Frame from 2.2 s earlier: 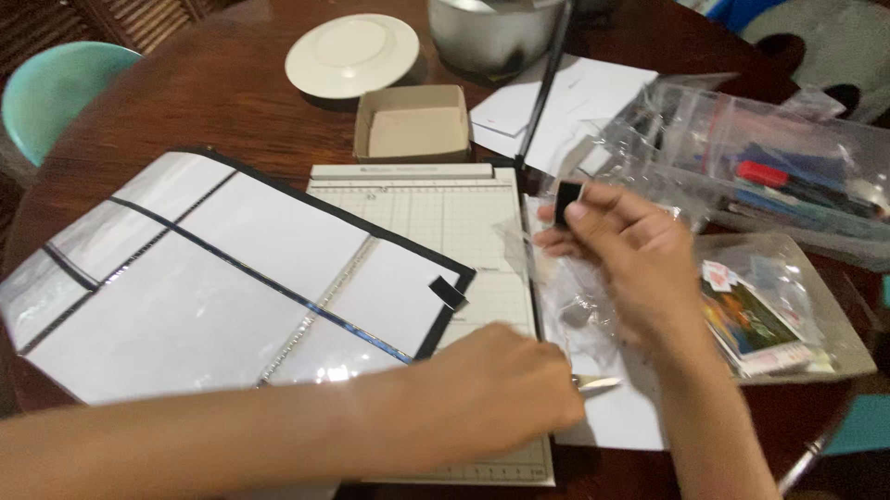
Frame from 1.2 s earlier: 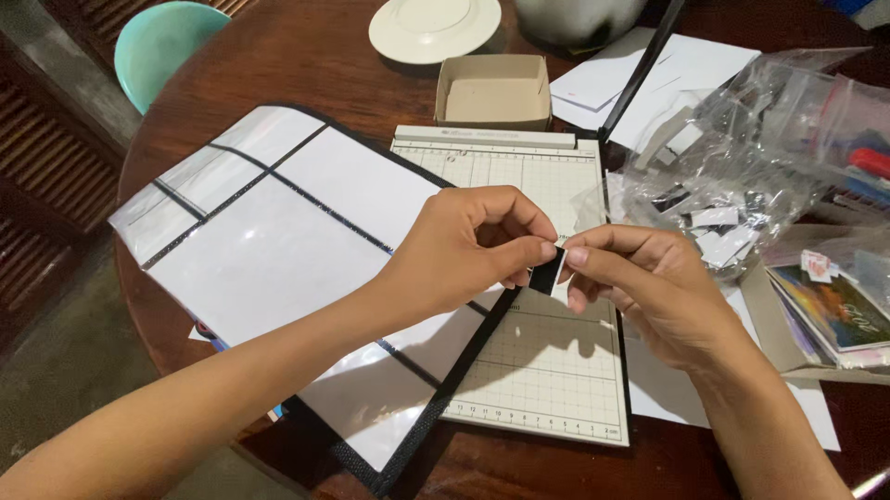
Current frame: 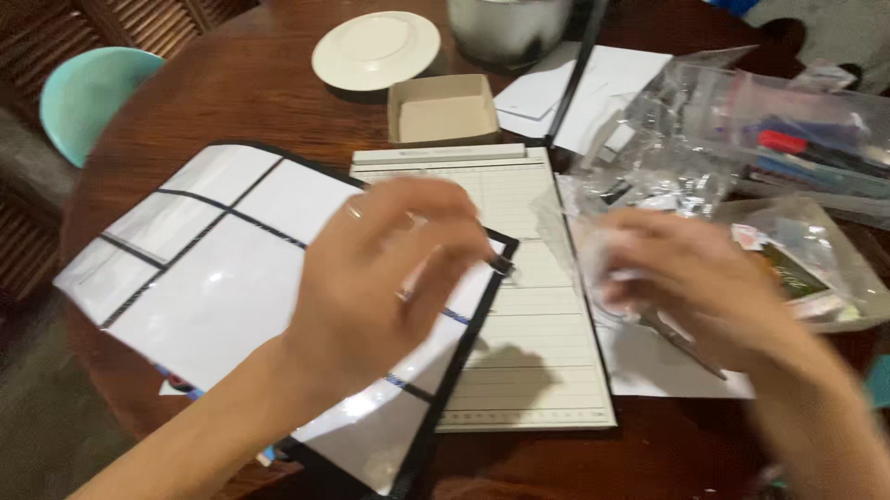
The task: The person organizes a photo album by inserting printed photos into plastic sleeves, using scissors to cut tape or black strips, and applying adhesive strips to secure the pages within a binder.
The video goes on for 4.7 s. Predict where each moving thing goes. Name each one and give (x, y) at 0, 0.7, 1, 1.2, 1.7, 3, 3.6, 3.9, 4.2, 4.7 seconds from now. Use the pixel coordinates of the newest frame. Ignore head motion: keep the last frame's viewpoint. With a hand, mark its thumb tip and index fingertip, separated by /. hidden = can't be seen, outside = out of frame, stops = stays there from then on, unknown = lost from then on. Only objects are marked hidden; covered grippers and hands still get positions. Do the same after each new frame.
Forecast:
black adhesive velcro strip: hidden (463, 288) (439, 292) (472, 274) (471, 270) (468, 271) (464, 274) (464, 274) (459, 278) (463, 222)
black adhesive velcro strip: (499, 264) (533, 310) (547, 329) (542, 333) (531, 343) stops
left hand: (472, 250)/(471, 242) (451, 281)/(448, 281) (434, 280)/(430, 283) (458, 263)/(455, 268) (460, 264)/(450, 270) (456, 266)/(448, 273) (453, 263)/(449, 271) (452, 266)/(449, 271) (444, 266)/(431, 245) (463, 330)/(461, 268)
right hand: (616, 254)/(595, 253) (513, 328)/(489, 297) (531, 350)/(533, 335) (507, 324)/(504, 296) (493, 337)/(483, 298) (492, 344)/(481, 300) (486, 351)/(474, 302) (482, 348)/(473, 299) (489, 353)/(476, 305) (533, 330)/(518, 312)

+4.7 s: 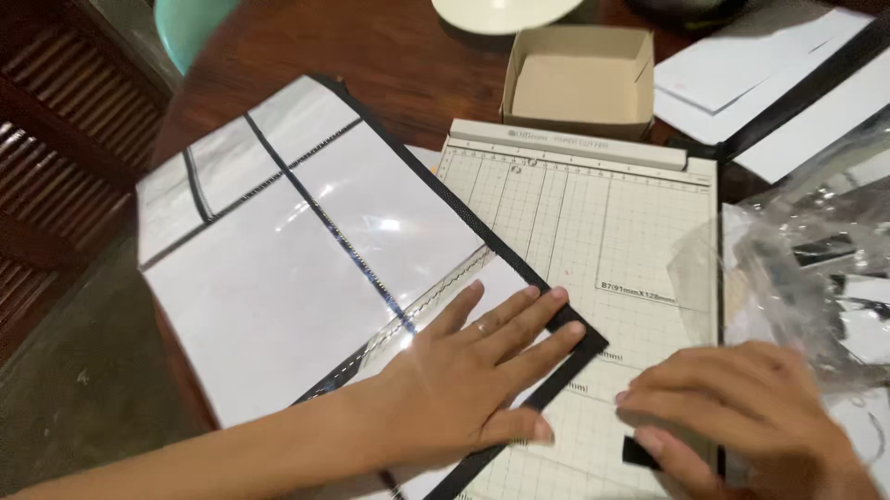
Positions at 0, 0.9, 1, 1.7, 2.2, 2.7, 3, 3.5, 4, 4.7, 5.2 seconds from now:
black-edged plastic sleeve album: (341, 285) (310, 287) (301, 291) (320, 277) stops
clear-handled scissors: outside outside outside outside outside outside outside (618, 350) (628, 348) (621, 354) (615, 359)
black adhesive velcro strip: (641, 453) (641, 453) (626, 432) (595, 379) outside outside outside (780, 325) (715, 354) (712, 372) (708, 378)
left hand: (550, 414)/(566, 316) (589, 414)/(595, 333) (586, 465)/(585, 423) (576, 427)/(538, 367) outside outside outside (565, 415)/(605, 316) (552, 415)/(593, 320) (536, 415)/(598, 326) (535, 406)/(591, 329)
right hand: (650, 433)/(634, 398) outside/(646, 453) (638, 469)/(642, 413) (630, 413)/(626, 413) outside outside outside (816, 335)/(786, 297) (744, 365)/(724, 340) (735, 368)/(719, 351) (730, 373)/(717, 368)

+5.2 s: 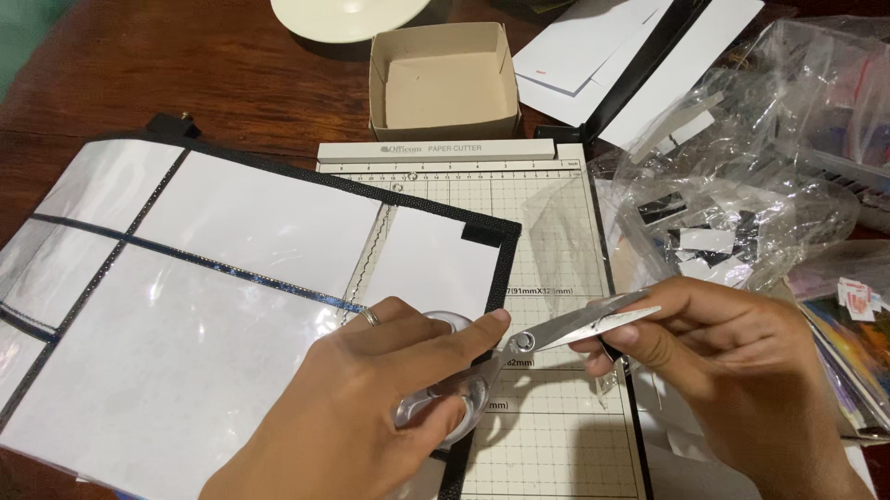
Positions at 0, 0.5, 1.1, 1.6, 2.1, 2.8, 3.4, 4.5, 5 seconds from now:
clear-handled scissors: (524, 342) (535, 343) outside (713, 441) stops
black adhesive velcro strip: (610, 337) (601, 343) (668, 236) (650, 228) (430, 417) outside outside outside outside
left hand: (462, 406)/(498, 319) (465, 405)/(509, 320) outside (709, 482)/(697, 418) (399, 433)/(411, 403) outside outside/(393, 493) (395, 495)/outside (397, 486)/(385, 494)
right hand: (623, 329)/(613, 327) (614, 337)/(596, 322) (702, 248)/(670, 215) (670, 257)/(656, 249) (489, 383)/(476, 361) (730, 363)/(724, 351) outside outside/(465, 474) outside

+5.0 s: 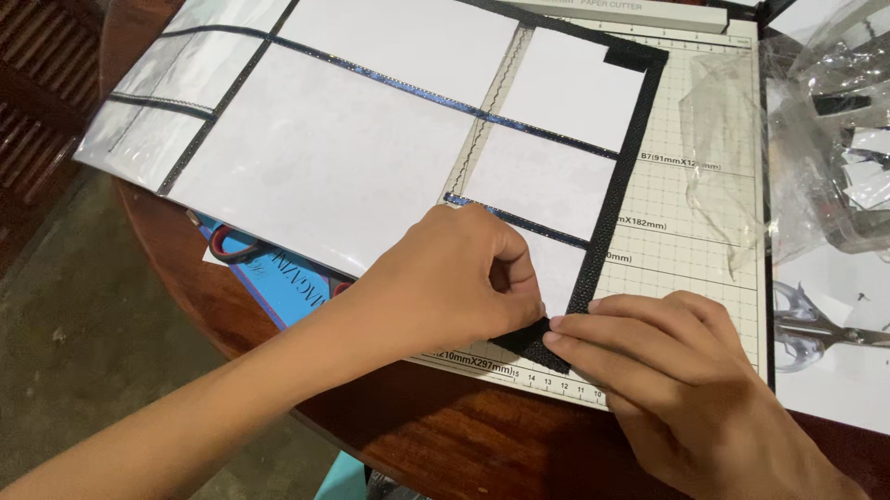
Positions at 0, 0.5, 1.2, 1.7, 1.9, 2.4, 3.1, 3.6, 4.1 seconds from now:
black adhesive velcro strip: (528, 337) (531, 335) (536, 344) (540, 351) stops
crumpled clear bag of velcro pieces: (848, 139) (848, 139) (848, 139) (848, 139) outside outside outside stops
large clear plastic bag: hidden hidden hidden (766, 157) (766, 157) (766, 157) (771, 168) (735, 177) (714, 195)
left hand: (529, 300)/(513, 309) (527, 303)/(512, 312) (518, 325)/(539, 280) (635, 287)/(676, 248) (762, 220)/(770, 124) (729, 91)/outside (562, 204)/(524, 196) (587, 174)/(536, 126) (628, 154)/(686, 159)
right hand: (605, 383)/(555, 340) (607, 378)/(567, 342) (565, 434)/(551, 348) outside outside outside outside outside outside/(840, 113)

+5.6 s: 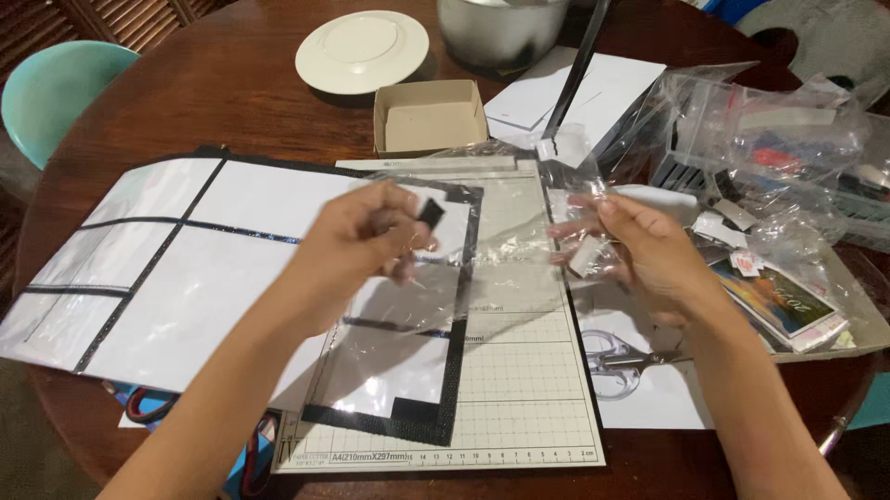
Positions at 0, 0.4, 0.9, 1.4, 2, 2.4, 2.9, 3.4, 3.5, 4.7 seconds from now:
black velcro strip with white backing: (430, 214) (356, 270) (390, 260) (408, 258) (369, 219) (464, 232) (456, 234) (451, 222) (434, 206) (441, 202)
large clear plastic bag: (508, 236) (542, 255) (755, 123) (722, 154) stops
left hand: (422, 231)/(426, 222) (352, 292)/(351, 296) (380, 278)/(383, 279) (416, 266)/(420, 261) (379, 235)/(387, 225) (455, 246)/(463, 218) (441, 248)/(467, 239) (448, 262)/(435, 213) (443, 254)/(430, 206) (433, 264)/(438, 256)
right hand: (603, 202)/(571, 202) (544, 328)/(540, 215) (797, 131)/(796, 125) (601, 209)/(604, 173) (495, 281)/(484, 251) (496, 226)/(471, 249) (492, 242)/(474, 265) (476, 288)/(469, 242) (452, 320)/(454, 275) (465, 344)/(459, 303)

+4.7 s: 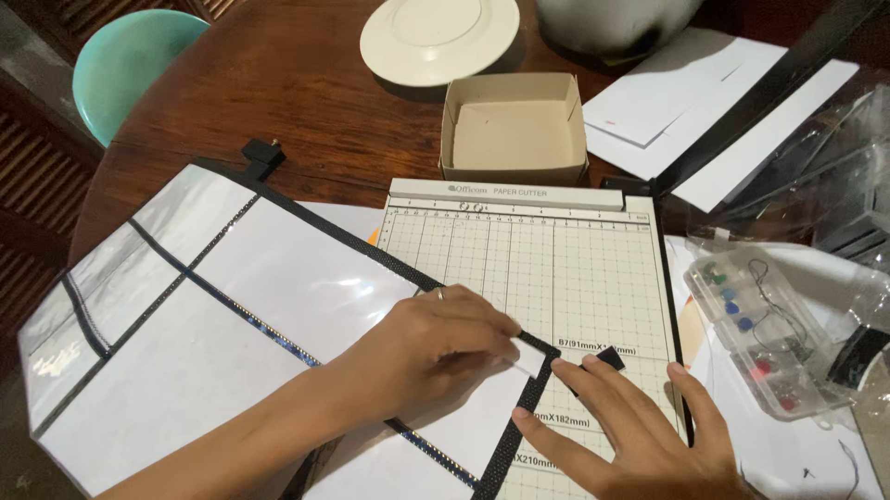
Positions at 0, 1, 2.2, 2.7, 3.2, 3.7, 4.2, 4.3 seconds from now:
black-edged plastic sleeve album: (264, 368) (257, 372) (239, 402) stops
black velcro strip with white backing: (526, 357) (516, 360) (518, 250) stops
black velcro strip with white backing: (606, 361) (606, 361) (596, 373) (602, 395) (558, 458) (832, 228) (872, 276) outside
left hand: (500, 367)/(509, 359) (468, 407)/(497, 357) outside/(464, 481) (539, 403)/(565, 347) (528, 409)/(536, 405) outside outside outside
right hand: (539, 485)/(533, 415) (546, 482)/(547, 387) (614, 400)/(595, 352) (616, 401)/(614, 386) (606, 375)/(588, 388) (840, 240)/(843, 224) outside outside

